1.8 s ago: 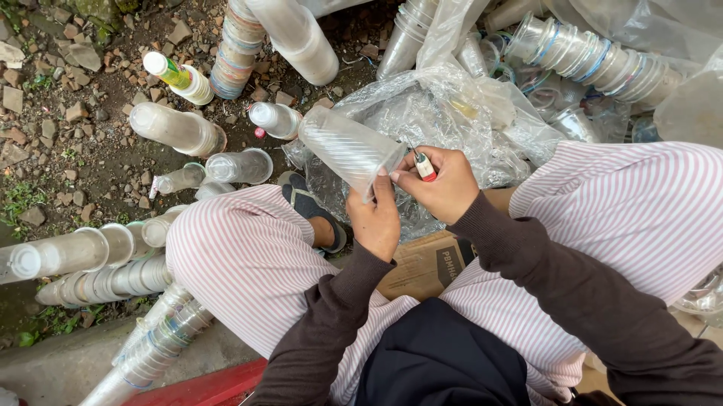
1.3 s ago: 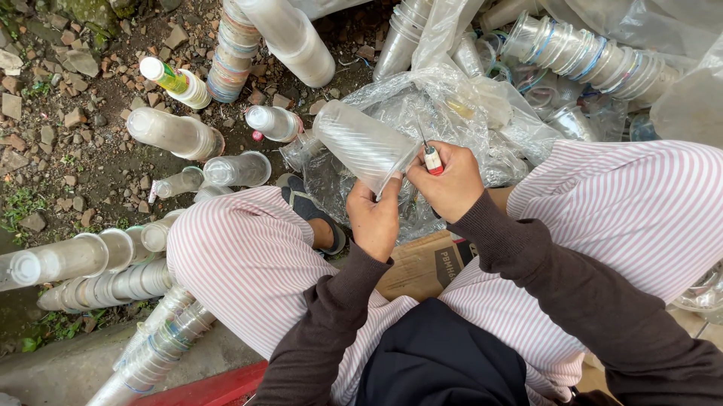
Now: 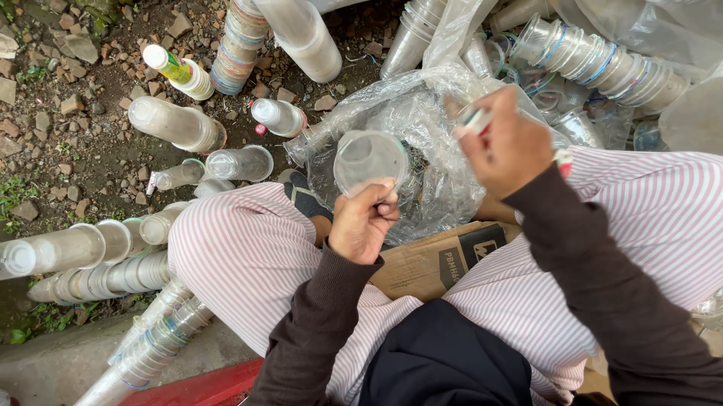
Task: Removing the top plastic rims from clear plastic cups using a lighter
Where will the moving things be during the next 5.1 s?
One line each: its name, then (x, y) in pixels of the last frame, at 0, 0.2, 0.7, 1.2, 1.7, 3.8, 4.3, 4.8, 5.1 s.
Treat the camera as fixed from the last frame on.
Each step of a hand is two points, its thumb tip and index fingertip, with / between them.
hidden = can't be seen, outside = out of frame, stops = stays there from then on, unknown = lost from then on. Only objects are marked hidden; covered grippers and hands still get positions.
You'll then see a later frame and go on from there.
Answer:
clear ribbed plastic cup: (369, 164) (360, 159) (374, 160) (359, 140) (386, 151) hidden hidden hidden hidden
utility knife with stars-and-stripes handle: (479, 122) (454, 161) (474, 122) (435, 140) (437, 136) (637, 116) outside outside outside
left hand: (385, 183)/(382, 183) (382, 177)/(376, 179) (393, 188)/(388, 188) (402, 165)/(351, 136) (359, 139)/(357, 160) (131, 362)/outside (284, 232)/(248, 201) (363, 197)/(337, 157) (368, 203)/(341, 171)
right hand: (456, 135)/(475, 113) (437, 170)/(448, 149) (443, 132)/(459, 108) (420, 143)/(421, 137) (422, 136)/(425, 127) (687, 35)/(660, 18) outside outside outside

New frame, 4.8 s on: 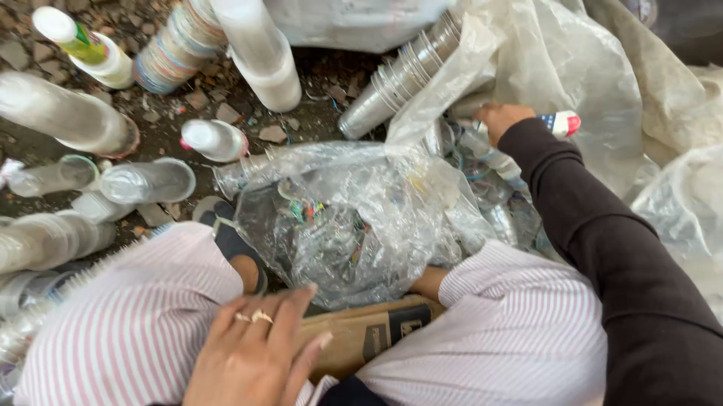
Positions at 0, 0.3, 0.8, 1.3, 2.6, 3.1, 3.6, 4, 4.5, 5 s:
utility knife with stars-and-stripes handle: (544, 124) (533, 105) (552, 116) (582, 127) (511, 263) (499, 278) (481, 268) (478, 277) (453, 287) (459, 274)
clear plastic cup with green rim remnant: hidden hidden hidden hidden (439, 279) (423, 256) (427, 251) (420, 231) (413, 216) (369, 194)
left hand: (319, 334)/(300, 284) (317, 327)/(294, 283) (317, 327)/(290, 288) (312, 335)/(286, 277) (406, 258)/(383, 233) (397, 254)/(393, 237) (399, 254)/(402, 227) (394, 258)/(386, 227) (384, 249)/(374, 218) (360, 236)/(354, 240)
right hand: (499, 124)/(480, 114) (485, 124)/(478, 124) (501, 125)/(502, 125) (530, 128)/(537, 134) (479, 243)/(473, 244) (471, 261)/(479, 241) (447, 255)/(458, 254) (445, 261)/(456, 263) (429, 266)/(437, 266) (443, 280)/(466, 258)

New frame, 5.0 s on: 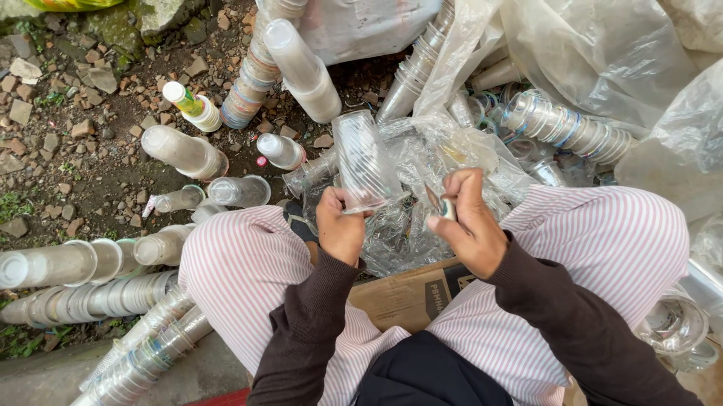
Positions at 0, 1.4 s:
utility knife with stars-and-stripes handle: (446, 209) (445, 226)
clear plastic cup with green rim remnant: (365, 161) (341, 176)
right hand: (432, 216)/(450, 193) (390, 218)/(403, 202)

